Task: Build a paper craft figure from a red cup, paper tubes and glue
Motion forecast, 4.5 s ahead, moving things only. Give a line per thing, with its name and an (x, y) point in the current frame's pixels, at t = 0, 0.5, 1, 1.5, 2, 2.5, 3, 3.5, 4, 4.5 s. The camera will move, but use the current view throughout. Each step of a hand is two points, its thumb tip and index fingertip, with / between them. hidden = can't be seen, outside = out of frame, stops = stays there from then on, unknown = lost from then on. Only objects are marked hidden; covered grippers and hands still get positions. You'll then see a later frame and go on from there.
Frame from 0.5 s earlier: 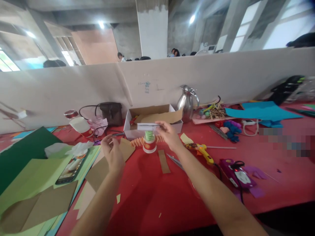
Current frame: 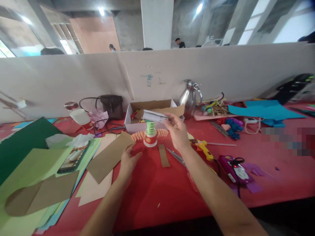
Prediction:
white folded paper tube: (155, 117) (158, 178) (154, 180) (154, 181) (155, 175) (150, 181) (149, 177) (149, 177) (144, 182) (148, 190)
right hand: (165, 121)/(165, 115) (171, 181)/(168, 173) (165, 184)/(162, 177) (165, 185)/(161, 178) (166, 178)/(163, 171) (157, 179)/(154, 174) (154, 179)/(153, 172) (155, 176)/(154, 170) (156, 184)/(157, 175) (157, 189)/(156, 178)

